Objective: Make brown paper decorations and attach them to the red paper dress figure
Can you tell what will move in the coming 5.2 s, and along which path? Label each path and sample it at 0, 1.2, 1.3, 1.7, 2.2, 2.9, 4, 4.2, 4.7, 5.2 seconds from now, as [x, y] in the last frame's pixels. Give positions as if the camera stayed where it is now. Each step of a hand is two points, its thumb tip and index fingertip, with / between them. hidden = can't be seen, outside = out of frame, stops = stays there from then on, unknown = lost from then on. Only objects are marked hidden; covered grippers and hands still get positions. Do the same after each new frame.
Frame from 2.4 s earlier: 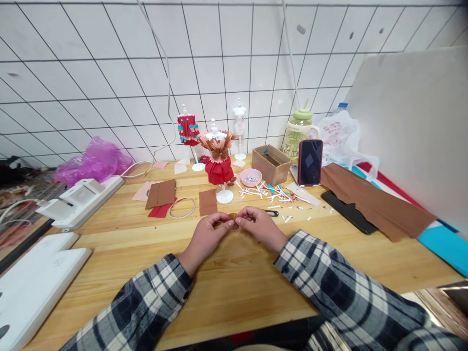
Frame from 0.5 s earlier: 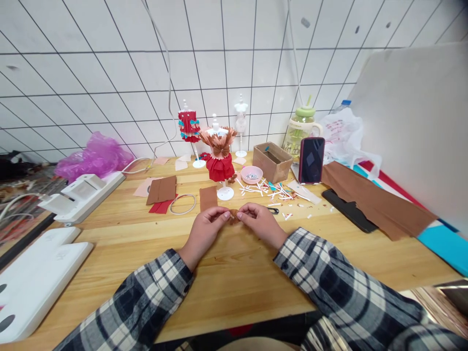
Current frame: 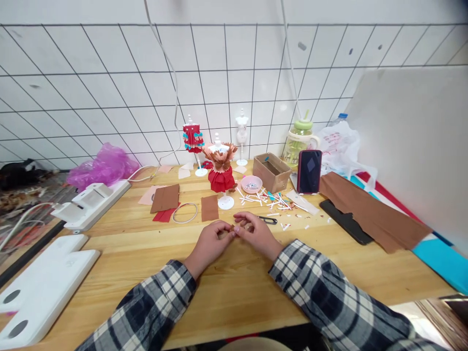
small brown paper bow decoration: [233, 229] [231, 227] [231, 228] [233, 203] [215, 184] [218, 184] [212, 176] [215, 178] [218, 181] [213, 187]
mini mannequin with red skirt and brown bodice: [221, 174] [221, 174] [221, 174] [220, 174] [216, 186] [218, 186] [210, 181] [212, 183] [218, 185] [216, 184]
left hand: [237, 231]/[235, 234] [228, 223]/[230, 230] [229, 224]/[230, 231] [225, 199]/[221, 194] [226, 213]/[229, 225] stops
right hand: [236, 228]/[235, 221] [231, 227]/[235, 226] [231, 226]/[234, 226] [236, 201]/[238, 203] [222, 182]/[232, 176] [223, 181]/[236, 181] [224, 182]/[222, 180] [225, 181]/[223, 178] [223, 185]/[228, 185] [217, 188]/[219, 183]

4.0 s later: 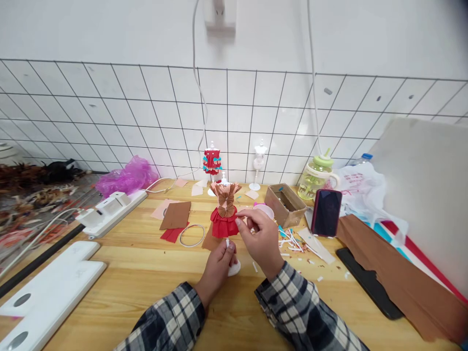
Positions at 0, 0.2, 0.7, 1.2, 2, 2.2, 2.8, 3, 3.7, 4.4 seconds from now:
small brown paper bow decoration: [229, 212] [231, 213] [233, 215] [228, 222] [231, 219] [232, 220] [230, 217] [222, 212] [231, 215] [233, 217]
mini mannequin with red skirt and brown bodice: [226, 214] [227, 216] [233, 219] [231, 217] [234, 219] [234, 220] [234, 219] [226, 214] [235, 218] [237, 219]
right hand: [240, 220]/[238, 217] [241, 218]/[239, 213] [238, 220]/[243, 221] [233, 224]/[234, 218] [236, 218]/[243, 218] [237, 219]/[245, 218] [236, 218]/[245, 216] [236, 225]/[234, 218] [234, 227]/[231, 224] [239, 223]/[238, 223]

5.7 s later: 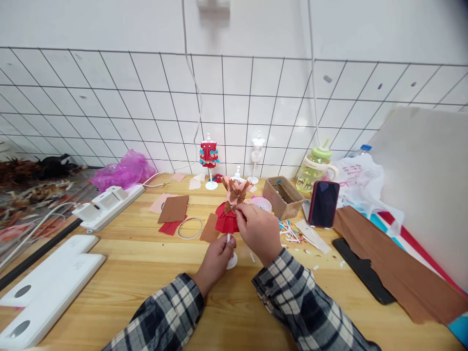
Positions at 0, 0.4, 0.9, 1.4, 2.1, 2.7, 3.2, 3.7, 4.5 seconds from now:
small brown paper bow decoration: [229, 208] [229, 208] [231, 209] [234, 210] [208, 205] [233, 192] stops
mini mannequin with red skirt and brown bodice: [233, 211] [233, 211] [234, 211] [237, 211] [213, 207] [236, 191] stops
small brown paper rectangle: [209, 228] [209, 228] [209, 228] [209, 228] [209, 228] [209, 228] [230, 216] [224, 238] [230, 257]
black thread snips: hidden hidden hidden hidden hidden hidden [261, 244] [261, 249] [272, 257]
left hand: [235, 239]/[233, 250] [235, 240]/[233, 250] [236, 240]/[234, 251] [235, 241]/[231, 252] [226, 231]/[227, 245] [237, 209]/[238, 216] [230, 217]/[226, 216] [218, 239]/[213, 242] [201, 232]/[199, 233]
right hand: [240, 211]/[237, 211] [238, 213]/[237, 209] [239, 212]/[236, 208] [239, 212]/[240, 215] [249, 231]/[245, 227] [254, 246]/[250, 246] [260, 243]/[255, 243] [261, 248]/[259, 244] [233, 269]/[232, 258]

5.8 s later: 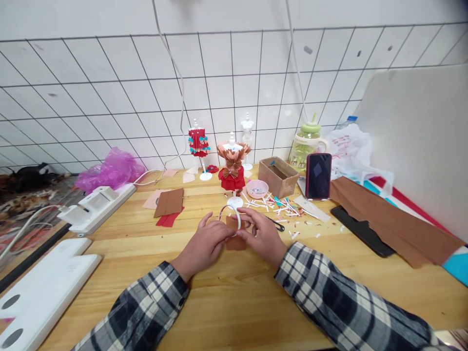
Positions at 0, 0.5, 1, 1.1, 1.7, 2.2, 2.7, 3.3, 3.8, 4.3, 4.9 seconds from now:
thin roll of white tape: [230, 220] [228, 225] [228, 224] [227, 225] [228, 224] [228, 223] [226, 224] [223, 221] [227, 225] [221, 223] [192, 215]
short strip of white tape: hidden hidden hidden hidden hidden hidden hidden hidden hidden [234, 231] [237, 221]
left hand: [227, 238]/[236, 238] [229, 240]/[234, 242] [229, 240]/[233, 243] [229, 240]/[233, 242] [229, 240]/[234, 242] [228, 238]/[233, 238] [229, 237]/[234, 239] [226, 234]/[229, 234] [226, 233]/[229, 233] [225, 232]/[226, 236] [204, 216]/[203, 218]
right hand: [237, 232]/[237, 211] [236, 237]/[236, 224] [236, 239]/[236, 235] [236, 240]/[235, 231] [237, 238]/[237, 231] [236, 233]/[235, 217] [237, 234]/[235, 220] [244, 228]/[242, 218] [245, 225]/[240, 227] [240, 234]/[240, 233] [247, 223]/[245, 224]

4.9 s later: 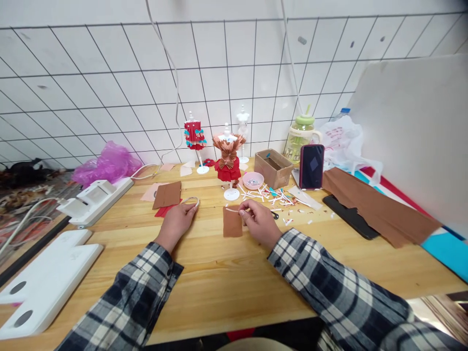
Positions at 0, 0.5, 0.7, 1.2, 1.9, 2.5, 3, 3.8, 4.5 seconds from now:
short strip of white tape: [233, 210] [230, 218] [229, 222] [230, 217] [233, 215] [225, 224] [225, 223] [228, 228] [228, 224]
left hand: [200, 207]/[200, 209] [221, 216]/[226, 219] [227, 222]/[228, 224] [224, 221]/[232, 223] [228, 227]/[237, 222] [226, 225]/[228, 226] [223, 223]/[227, 227] [226, 229]/[228, 233] [227, 226]/[230, 229]
right hand: [242, 211]/[240, 212] [237, 216]/[237, 220] [235, 218]/[236, 222] [241, 209]/[242, 209] [235, 221]/[235, 221] [229, 226]/[228, 227] [230, 226]/[226, 224] [232, 231]/[231, 230] [231, 227]/[229, 226]

